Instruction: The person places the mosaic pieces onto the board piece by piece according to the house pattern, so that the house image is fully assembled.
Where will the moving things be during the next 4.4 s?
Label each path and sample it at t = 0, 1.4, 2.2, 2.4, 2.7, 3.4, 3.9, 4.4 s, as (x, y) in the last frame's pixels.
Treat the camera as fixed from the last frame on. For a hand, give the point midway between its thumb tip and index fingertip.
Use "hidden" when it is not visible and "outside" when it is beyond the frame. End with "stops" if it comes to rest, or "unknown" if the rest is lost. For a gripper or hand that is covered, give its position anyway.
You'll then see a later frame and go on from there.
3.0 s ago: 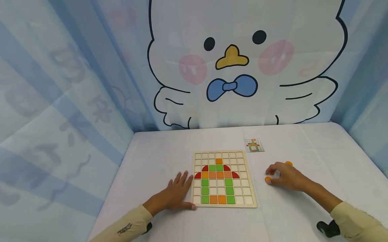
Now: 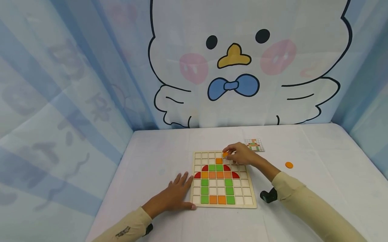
right hand: (226, 155) (218, 154) (218, 154) (219, 153) (225, 153) (260, 148) (284, 155) (287, 164)

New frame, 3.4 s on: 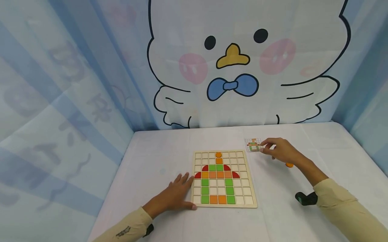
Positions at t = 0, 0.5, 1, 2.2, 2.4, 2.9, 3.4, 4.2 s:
round orange mosaic piece: (289, 165) (289, 165) (289, 164) (271, 159) (265, 158) (249, 156) (235, 156) (226, 154)
right hand: (260, 148) (284, 154) (287, 163) (268, 159) (262, 159) (248, 156) (235, 156) (226, 154)

